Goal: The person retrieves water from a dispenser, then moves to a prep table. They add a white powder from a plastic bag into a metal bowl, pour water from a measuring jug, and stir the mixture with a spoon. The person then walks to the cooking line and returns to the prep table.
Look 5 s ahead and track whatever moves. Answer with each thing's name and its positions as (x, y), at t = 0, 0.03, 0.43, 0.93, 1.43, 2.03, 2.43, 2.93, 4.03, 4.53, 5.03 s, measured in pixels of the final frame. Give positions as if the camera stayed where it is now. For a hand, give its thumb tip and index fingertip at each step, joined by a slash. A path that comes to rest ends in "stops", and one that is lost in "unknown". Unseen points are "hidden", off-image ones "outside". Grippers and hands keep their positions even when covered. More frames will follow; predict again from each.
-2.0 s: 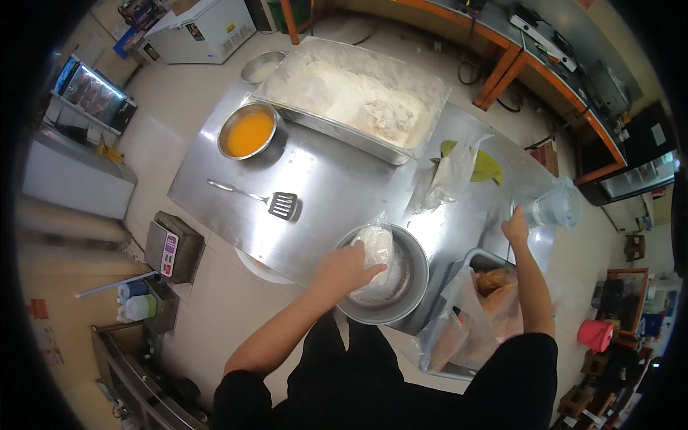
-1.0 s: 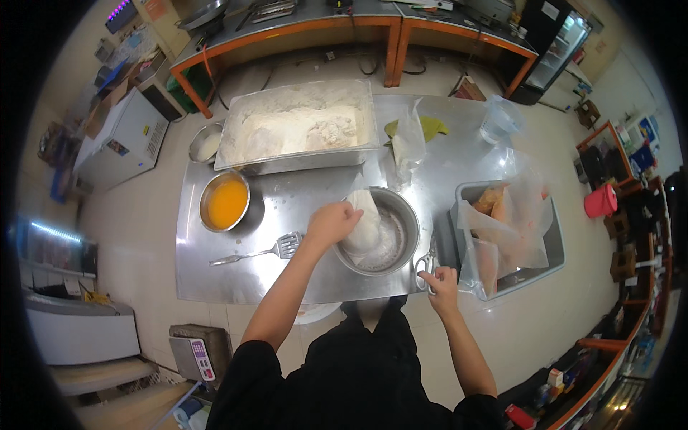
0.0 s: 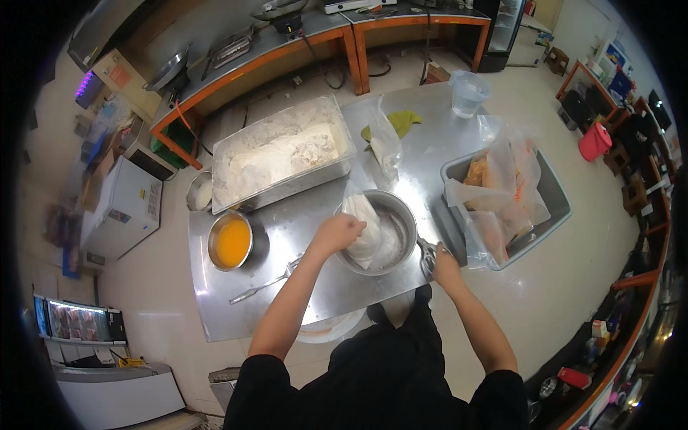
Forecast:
metal scissors: (428, 256) (429, 255) (399, 299) (369, 265) (366, 243) (420, 226) (421, 195) (416, 198) (416, 198) hidden hidden
small clear plastic bag of flour: (361, 227) (361, 225) (363, 227) (359, 222) (352, 222) (357, 229) (365, 232) (370, 239) (420, 265) (419, 246) (402, 236)
left hand: (363, 228)/(355, 236) (363, 226)/(357, 236) (364, 226)/(358, 233) (357, 236)/(354, 243) (361, 248)/(359, 252) (388, 275)/(385, 272) (347, 219)/(339, 226) (350, 225)/(357, 231) (401, 275)/(429, 257) (386, 252)/(424, 238) (381, 240)/(412, 223)
right hand: (440, 264)/(440, 243) (440, 265)/(441, 244) (406, 282)/(383, 301) (380, 249)/(359, 259) (378, 225)/(351, 239) (402, 236)/(405, 222) (420, 203)/(427, 191) (390, 233)/(386, 223) (403, 214)/(407, 214) (388, 209)/(388, 204) (371, 189)/(374, 218)

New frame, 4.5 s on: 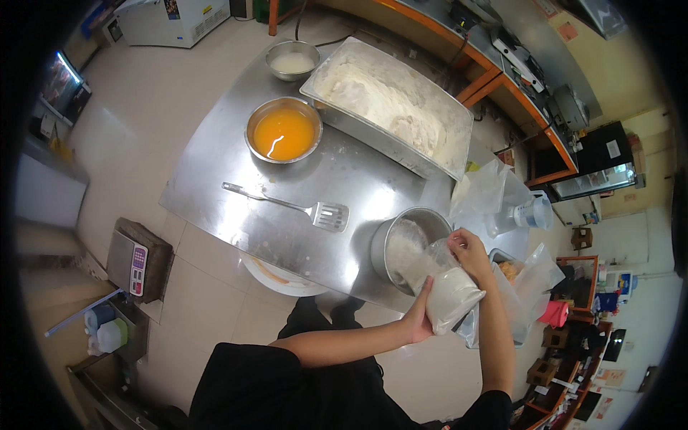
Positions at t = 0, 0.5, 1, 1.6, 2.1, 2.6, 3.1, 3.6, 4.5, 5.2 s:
small clear plastic bag of flour: (447, 290) (447, 275) (447, 266) (444, 264) (436, 263) (435, 259) (441, 257) (447, 246) stops
left hand: (429, 276)/(453, 287) (428, 263)/(456, 270) (443, 265)/(465, 274) (458, 295)/(468, 316) (458, 303)/(467, 308) (465, 300)/(456, 305) (444, 306)/(443, 298) (425, 238)/(435, 222) (421, 227)/(417, 219) (434, 265)/(432, 254)
right hand: (449, 244)/(450, 240) (465, 226)/(440, 243) (476, 226)/(461, 233) (483, 215)/(473, 219) (461, 256)/(471, 261) (452, 264)/(460, 261) (477, 258)/(477, 251) (477, 253)/(477, 250) (478, 239)/(484, 240) (478, 232)/(488, 230)

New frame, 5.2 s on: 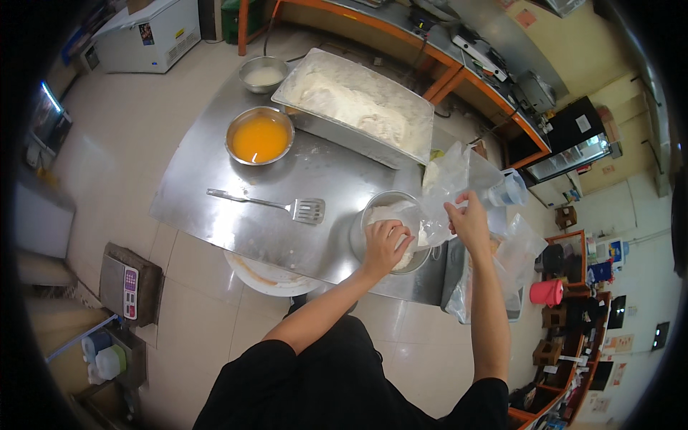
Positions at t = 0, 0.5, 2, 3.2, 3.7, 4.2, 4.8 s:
small clear plastic bag of flour: (421, 223) (424, 222) (425, 225) outside outside outside outside
left hand: (411, 242)/(407, 230) (413, 235)/(410, 225) (357, 222)/(357, 208) (350, 383)/(350, 382) (312, 412)/(308, 405) outside outside
right hand: (447, 204)/(457, 201) (448, 207)/(458, 200) (460, 211)/(458, 205) outside outside outside outside

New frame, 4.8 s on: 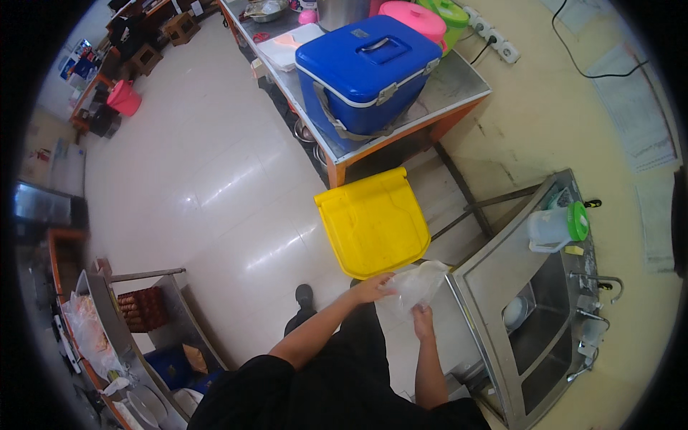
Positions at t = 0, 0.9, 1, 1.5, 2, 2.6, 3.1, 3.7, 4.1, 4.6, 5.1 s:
small clear plastic bag of flour: (414, 287) (392, 264) (390, 262) (378, 249) hidden hidden hidden hidden hidden hidden hidden
yellow lidded trash bin: (373, 224) (373, 224) (373, 224) (378, 217) (317, 253) (206, 250) (155, 260) stops
left hand: (393, 288)/(394, 280) (275, 344)/(279, 344) (274, 344)/(279, 344) (256, 381)/(266, 381) (264, 424)/(279, 427) (230, 411)/(242, 412) (204, 356)/(212, 352) (172, 426)/(175, 425) (162, 422)/(161, 417) stops
right hand: (409, 307)/(411, 298) (401, 266)/(398, 274) (406, 269)/(394, 274) (393, 271)/(389, 268) (329, 290)/(330, 282) (224, 283)/(221, 279) (188, 314)/(189, 318) (144, 372)/(144, 370) (138, 375)/(140, 370) (133, 373)/(137, 372) (136, 383)/(141, 382)

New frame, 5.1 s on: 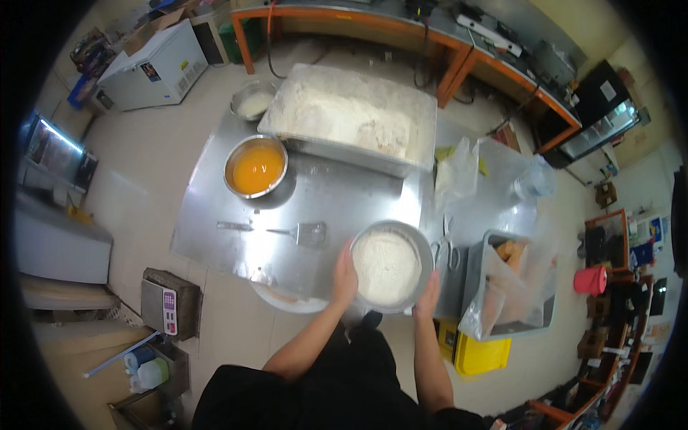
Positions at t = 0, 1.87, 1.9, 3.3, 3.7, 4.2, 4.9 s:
large clear plastic bag with white label: (457, 173) (460, 242) (457, 242) (454, 229) (439, 225) (439, 226) (443, 221)
deep metal mixing bowl: (390, 266) (389, 247) stops
left hand: (349, 250)/(352, 239) (418, 244)/(425, 235) (419, 246)/(434, 241) (442, 263)/(464, 281) (448, 261)/(468, 266) (448, 260)/(466, 268) (418, 259)/(439, 260)
right hand: (432, 274)/(425, 264) (477, 218)/(476, 228) (469, 222)/(470, 231) (435, 177)/(439, 192) (454, 254)/(469, 257) (460, 250)/(468, 252) (469, 245)/(476, 246)

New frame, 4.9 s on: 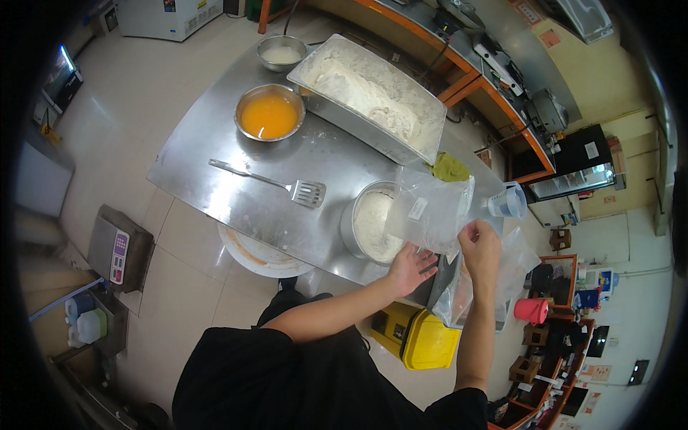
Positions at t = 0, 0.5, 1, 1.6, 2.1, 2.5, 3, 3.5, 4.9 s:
large clear plastic bag with white label: (431, 212) (425, 214) (429, 208) (434, 200) (435, 219) (431, 210) (431, 206) (495, 214) (414, 365)
left hand: (410, 238)/(426, 243) (403, 241)/(408, 242) (401, 236)/(409, 237) (384, 232)/(394, 220) (370, 211)/(367, 186) (365, 188)/(365, 184) (360, 180)/(361, 171) (381, 279)/(394, 255) (297, 291)/(292, 283)
right hand: (466, 230)/(471, 233) (467, 230)/(473, 231) (475, 223)/(480, 225) (474, 218)/(479, 218) (485, 225)/(490, 223) (491, 224)/(494, 220) (494, 217)/(494, 213) (502, 264)/(500, 260) (408, 394)/(407, 389)

